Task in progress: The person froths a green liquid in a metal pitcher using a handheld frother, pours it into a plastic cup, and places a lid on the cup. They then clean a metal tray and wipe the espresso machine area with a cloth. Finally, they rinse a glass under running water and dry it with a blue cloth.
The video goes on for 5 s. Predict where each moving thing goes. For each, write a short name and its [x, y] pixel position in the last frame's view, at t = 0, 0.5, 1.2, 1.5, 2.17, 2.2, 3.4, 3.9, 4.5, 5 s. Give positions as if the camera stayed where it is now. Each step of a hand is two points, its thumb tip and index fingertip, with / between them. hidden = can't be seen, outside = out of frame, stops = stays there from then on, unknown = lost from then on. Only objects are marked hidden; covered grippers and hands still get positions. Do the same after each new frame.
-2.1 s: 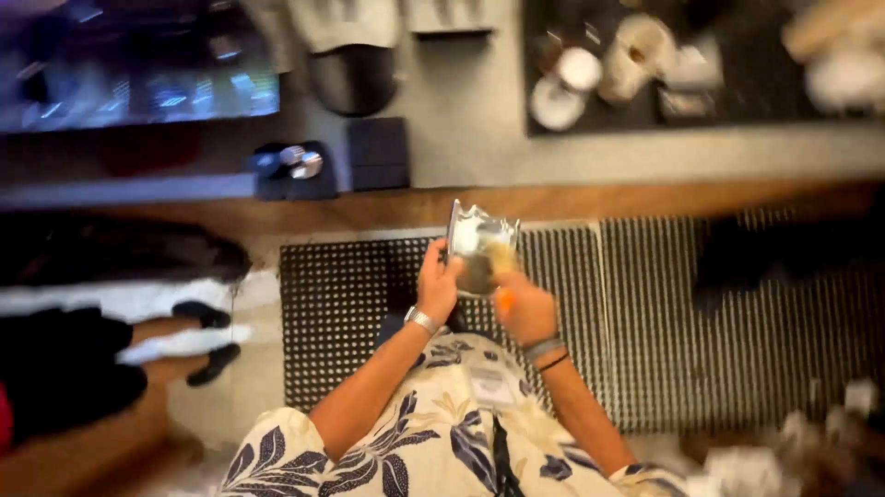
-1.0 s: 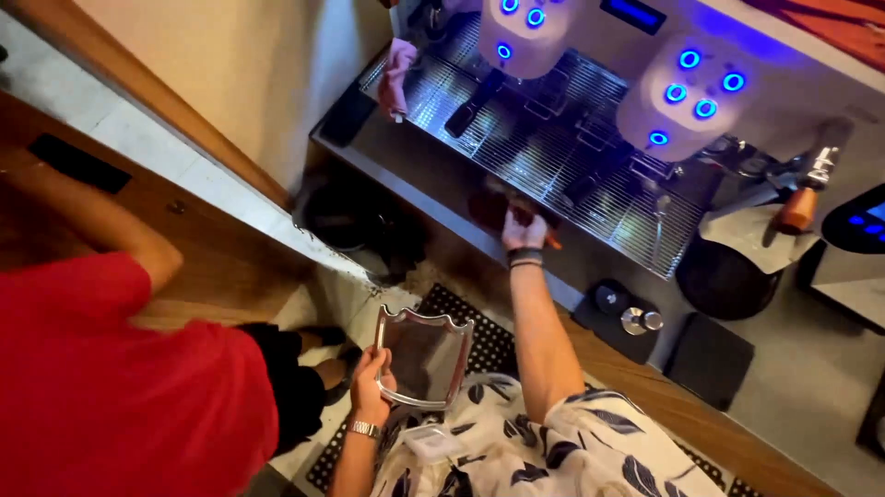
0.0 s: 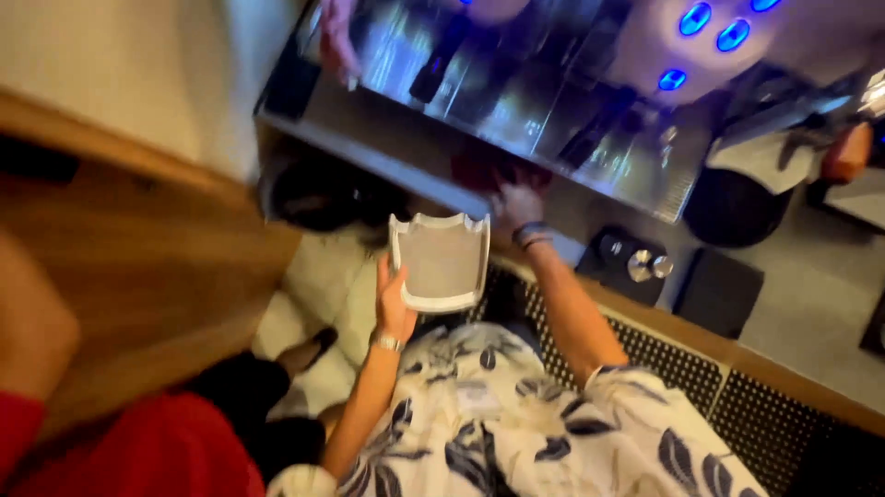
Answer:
shiny metal tray: [440, 261] [503, 263] [790, 363] [871, 402] outside outside [815, 328] [854, 322] [826, 266] [849, 261]
rust-brown cloth: [495, 171] [551, 246] [771, 381] [820, 418] [878, 435] [884, 432] [858, 283] [833, 290] [798, 414] [842, 450]
left hand: [403, 269]/[397, 254] [465, 262]/[457, 235] [723, 342]/[713, 308] [797, 371]/[785, 336] [856, 382]/[846, 348] [863, 383]/[852, 348] [777, 312]/[749, 284] [819, 306]/[784, 280] [788, 250]/[756, 236] [802, 296]/[818, 271]
right hand: [482, 191]/[495, 183] [556, 270]/[563, 247] [772, 412]/[774, 388] [826, 452]/[829, 429] outside outside [823, 280]/[867, 268] [797, 294]/[837, 273] [831, 424]/[817, 402] [880, 462]/[875, 432]

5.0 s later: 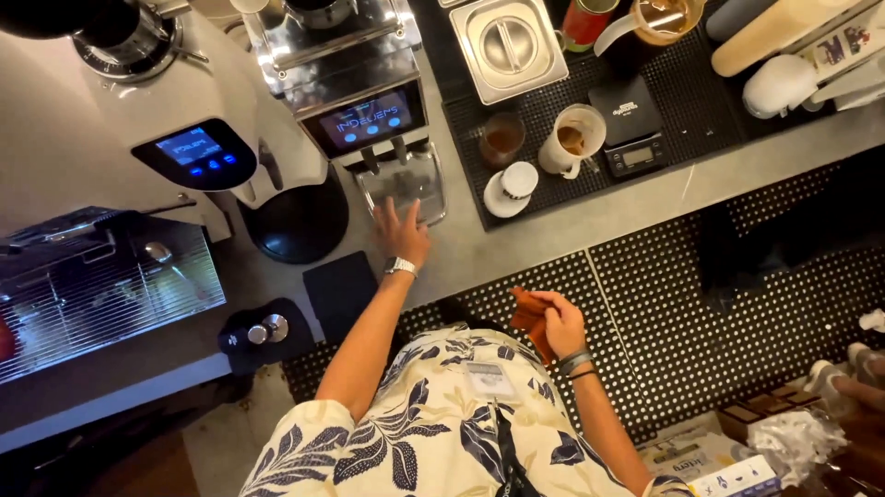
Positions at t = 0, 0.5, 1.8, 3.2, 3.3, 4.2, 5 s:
shiny metal tray: [402, 189] [395, 180] [380, 188] stops
rust-brown cloth: [531, 320] [513, 291] [144, 457] hidden hidden hidden hidden
small glass of brown drink: [501, 139] [501, 139] hidden hidden hidden [483, 142] [449, 243]
left hand: [420, 228]/[413, 201] [418, 217]/[412, 185] [91, 460]/[115, 434] [172, 384]/[177, 370] [260, 362]/[274, 366] [491, 163]/[478, 113] [469, 267]/[455, 214]
right hand: [551, 313]/[531, 293] [531, 284]/[507, 264] [152, 432]/[144, 450] [422, 477]/[417, 477] [441, 475]/[431, 479] [491, 244]/[489, 237] [563, 200]/[560, 201]

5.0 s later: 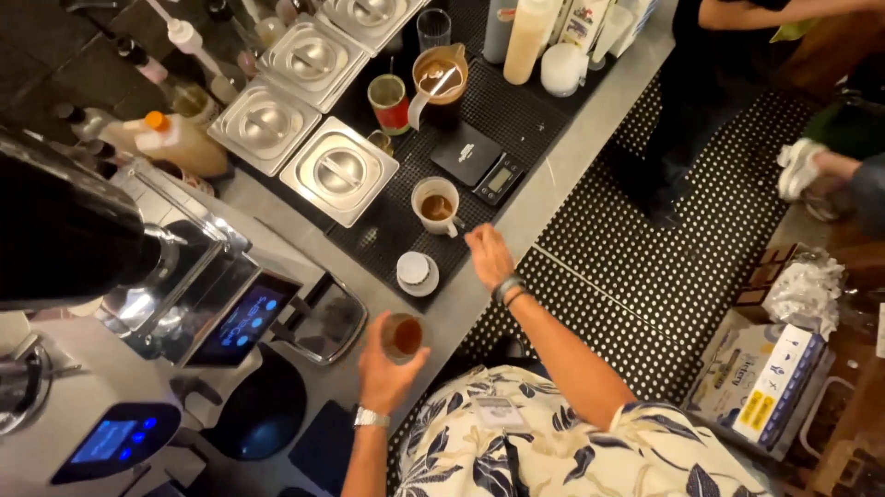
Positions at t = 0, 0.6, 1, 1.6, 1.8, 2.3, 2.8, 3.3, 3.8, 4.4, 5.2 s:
small glass of brown drink: [402, 337] [418, 353] [463, 330] [698, 327] [793, 343] outside outside outside outside [793, 212] [482, 208]
translucent plastic cup: hidden hidden hidden hidden hidden hidden hidden hidden hidden [608, 225] [451, 225]
left hand: [427, 350]/[390, 313] [444, 369]/[407, 327] [481, 351]/[454, 300] [687, 352]/[694, 303] [779, 366]/[792, 315] outside outside outside outside [797, 209]/[755, 215] [473, 202]/[434, 223]
right hand: [473, 241]/[473, 241] [422, 231]/[425, 228] [442, 240]/[448, 224] [709, 343]/[697, 332] [791, 351]/[781, 343] [826, 292]/[826, 299] [825, 318]/[811, 325] outside [879, 125]/[871, 134] [737, 194]/[731, 192] [452, 248]/[427, 251]

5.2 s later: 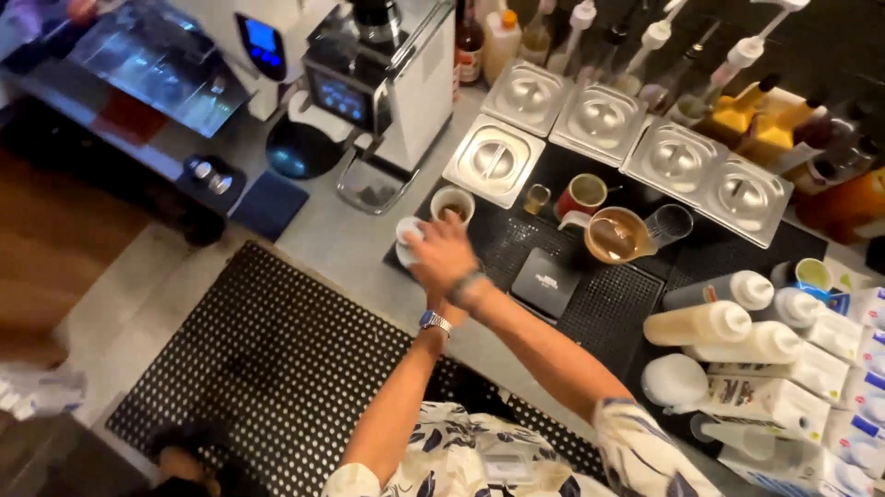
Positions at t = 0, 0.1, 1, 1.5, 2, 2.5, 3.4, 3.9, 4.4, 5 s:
small glass of brown drink: [472, 298] [469, 259] [458, 261] stops
translucent plastic cup: [409, 235] [423, 214] [510, 78] outside outside outside [577, 8] [567, 27] [573, 83] [558, 286]
left hand: [479, 289]/[451, 254] [477, 284]/[448, 252] [515, 86]/[493, 81] outside outside outside [589, 36]/[567, 1] [580, 47]/[556, 19] [587, 114]/[558, 59] [532, 283]/[535, 237]
right hand: [417, 265]/[410, 239] [402, 245]/[396, 234] [547, 72]/[537, 62] outside outside outside outside/[560, 4] unknown

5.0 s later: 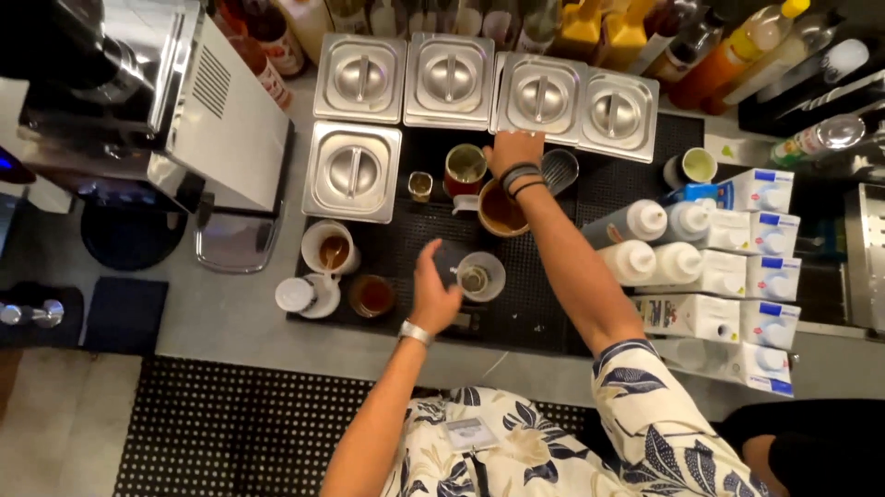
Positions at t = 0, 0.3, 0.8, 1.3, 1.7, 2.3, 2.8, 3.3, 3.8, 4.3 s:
open red and green tin can: [465, 170] [465, 168] [474, 155] [470, 234] [477, 279] [488, 284] [481, 275] [447, 255] stops
metal spoon: hidden [474, 158] [483, 145] [489, 229] [498, 278] [510, 290] [500, 278] [520, 277] [531, 280] hidden
left hand: [454, 289]/[438, 241] [453, 187]/[454, 144] [471, 187]/[472, 130] [468, 258]/[470, 197] [468, 302]/[478, 246] [480, 307]/[492, 253] [471, 300]/[479, 243] [442, 280]/[465, 236] [443, 277]/[476, 241] [445, 280]/[474, 242]
right hand: [487, 149]/[501, 156] [479, 155]/[481, 152] [484, 128]/[483, 130] [504, 213]/[500, 218] [527, 262]/[516, 273] [522, 280]/[516, 287] [547, 261]/[533, 271] [563, 271]/[551, 278] [556, 288]/[546, 291] [496, 282]/[500, 246]

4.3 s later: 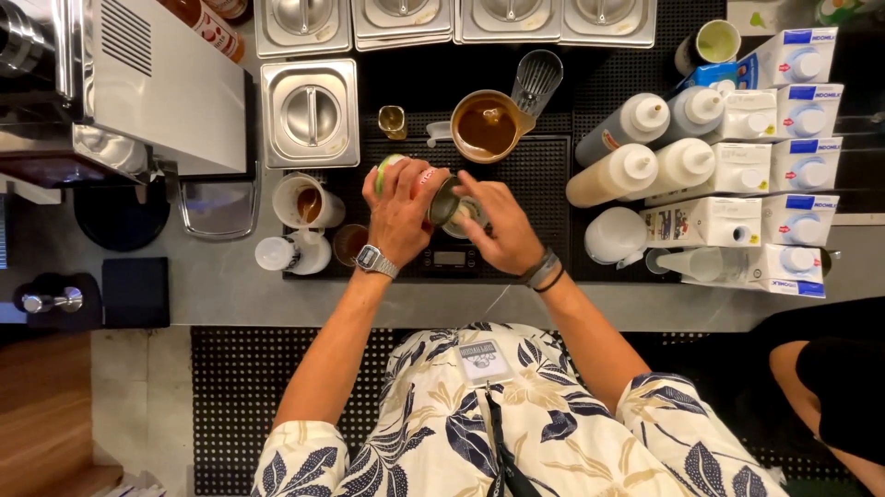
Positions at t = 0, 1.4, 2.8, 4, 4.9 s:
small glass of brown drink: [350, 244] [350, 244] [350, 244] [729, 389] outside
translucent plastic cup: [466, 217] [741, 389] [842, 339] outside hidden
open red and green tin can: [423, 191] [431, 83] stops
small metal pitcher with green residue: hidden [821, 273] hidden [804, 255] [842, 25]
left hand: [424, 220]/[444, 173] [440, 114]/[420, 72] [369, 277]/[332, 263] [747, 409]/[724, 356] outside/[875, 285]
right hand: [464, 213]/[460, 172] [740, 392]/[835, 433] [823, 325]/outside [839, 256]/[832, 233] [850, 49]/[843, 61]

